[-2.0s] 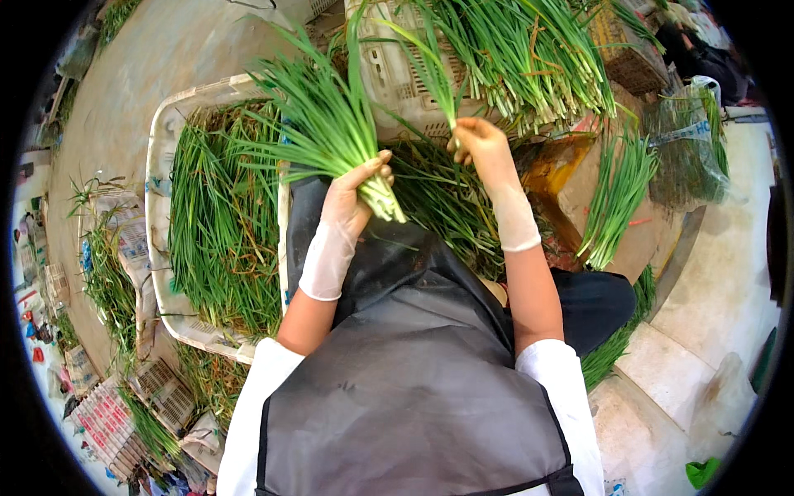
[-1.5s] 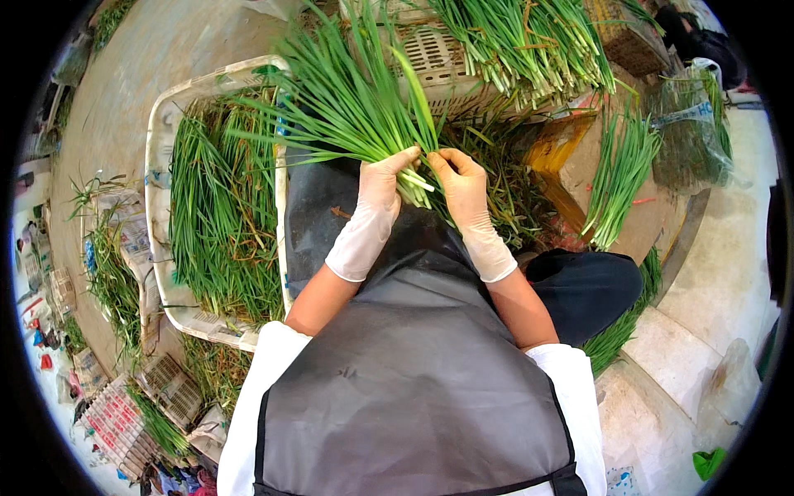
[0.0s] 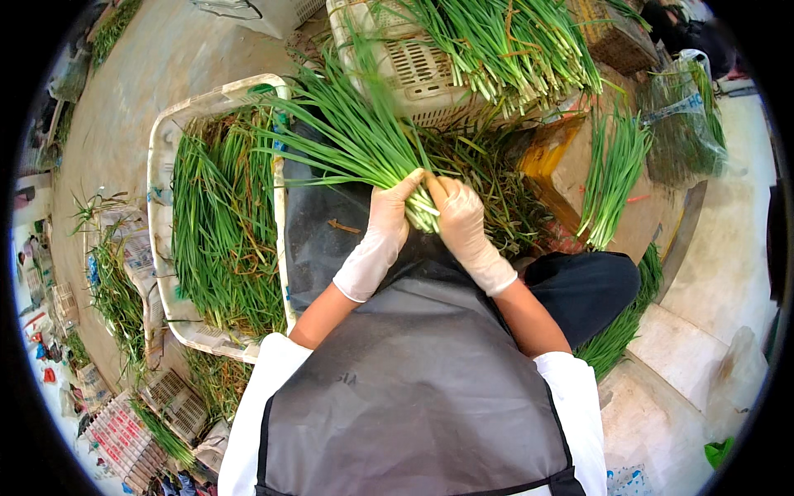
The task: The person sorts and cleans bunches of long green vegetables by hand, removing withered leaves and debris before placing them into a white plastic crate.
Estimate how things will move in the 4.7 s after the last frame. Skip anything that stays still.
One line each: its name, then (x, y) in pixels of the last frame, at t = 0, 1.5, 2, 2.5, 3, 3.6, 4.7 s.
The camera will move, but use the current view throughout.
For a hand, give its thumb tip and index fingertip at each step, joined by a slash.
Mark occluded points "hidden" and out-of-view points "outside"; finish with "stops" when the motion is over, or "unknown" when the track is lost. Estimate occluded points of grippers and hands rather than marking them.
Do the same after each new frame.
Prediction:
thick bunch of green garlic stalks: (366, 143) (236, 209) (393, 115) (481, 92) (531, 191) (622, 76) (615, 168)
left hand: (417, 171)/(409, 163) (280, 282)/(285, 249) (457, 245)/(459, 190) (508, 198)/(504, 178) (494, 171)/(498, 156) (636, 198)/(630, 174) (587, 184)/(585, 170)
right hand: (438, 193)/(434, 171) (511, 141)/(523, 120) (431, 214)/(464, 150) (466, 198)/(517, 164) (504, 233)/(551, 199) (557, 204)/(606, 189) (590, 211)/(623, 211)

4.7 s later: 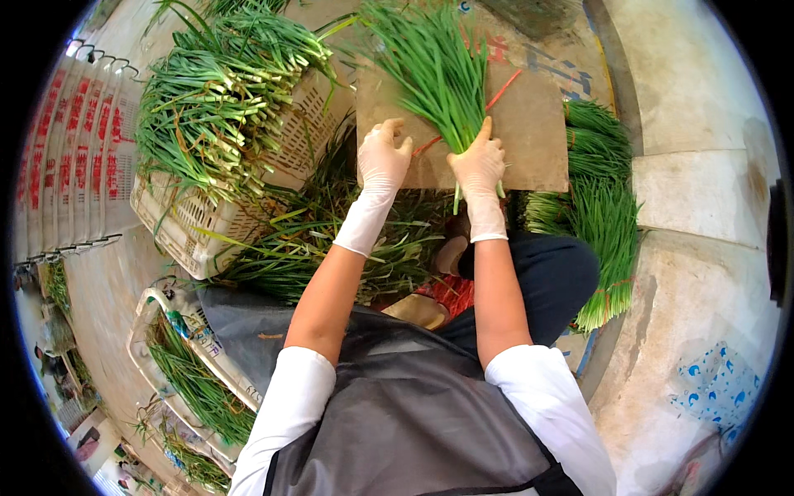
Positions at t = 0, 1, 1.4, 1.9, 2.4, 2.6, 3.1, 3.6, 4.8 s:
small bunch of green garlic stalks: hidden hidden (195, 254) (204, 293) (203, 272) (209, 278) (203, 306) (184, 308) (188, 304)
left hand: (418, 140)/(407, 126) (297, 269)/(300, 254) (213, 268)/(224, 259) (203, 293)/(215, 281) (226, 289)/(238, 278) (227, 292)/(236, 287) (204, 308)/(206, 301) (200, 297)/(206, 292) (205, 304)/(213, 295)
right hand: (455, 155)/(493, 119) (232, 167)/(235, 160) (240, 290)/(246, 281) (272, 274)/(277, 277) (244, 296)/(249, 284) (259, 289)/(267, 292) (263, 288)/(267, 284) (236, 252)/(245, 250) (211, 165)/(220, 149)

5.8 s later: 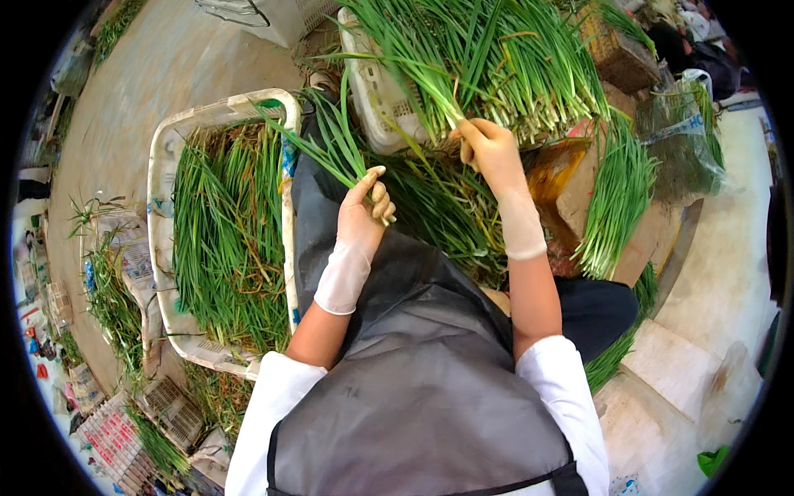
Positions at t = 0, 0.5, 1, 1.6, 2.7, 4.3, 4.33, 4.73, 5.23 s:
small bunch of green garlic stalks: (345, 155) (395, 140) (341, 132) (386, 151) (343, 142) (315, 121) (319, 119) (396, 108) (398, 116)
left hand: (375, 173)/(387, 170) (420, 172)/(416, 177) (390, 162)/(382, 169) (411, 185)/(408, 188) (384, 179)/(389, 175) (360, 161)/(369, 151) (359, 159)/(369, 151) (425, 145)/(427, 148) (416, 156)/(419, 160)
right hand: (471, 125)/(467, 137) (427, 199)/(427, 204) (478, 223)/(484, 207) (455, 205)/(449, 212) (445, 168)/(461, 170) (467, 116)/(475, 117) (471, 116)/(477, 117) (442, 164)/(447, 166) (436, 157)/(436, 157)

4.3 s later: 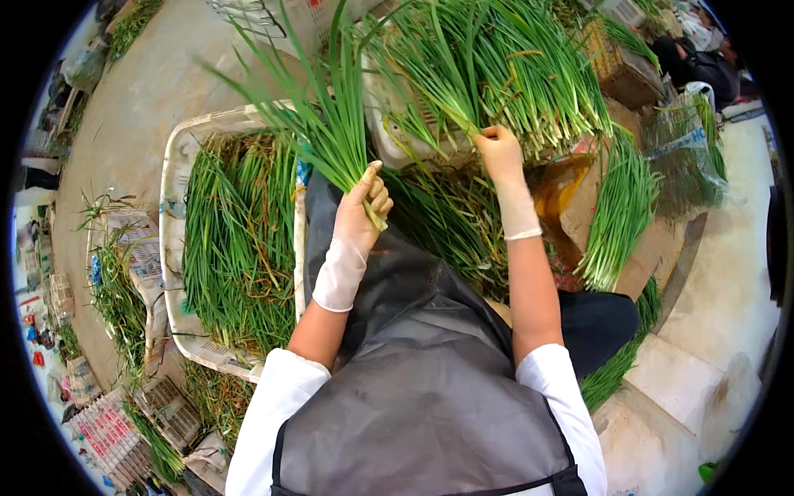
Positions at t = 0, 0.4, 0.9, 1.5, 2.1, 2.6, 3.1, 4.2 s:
small bunch of green garlic stalks: (333, 134) (406, 125) (407, 133) (350, 127) (385, 113) (408, 128) (402, 130) (345, 147)
left hand: (370, 173)/(379, 166) (433, 161)/(435, 165) (424, 172)/(427, 176) (392, 163)/(385, 161) (412, 143)/(414, 145) (424, 169)/(426, 171) (421, 160)/(425, 164) (367, 171)/(375, 169)
right hand: (477, 133)/(483, 134) (449, 180)/(454, 182) (442, 172)/(443, 173) (486, 147)/(483, 152) (515, 179)/(509, 188) (434, 174)/(442, 178) (477, 195)/(480, 189) (494, 226)/(495, 229)

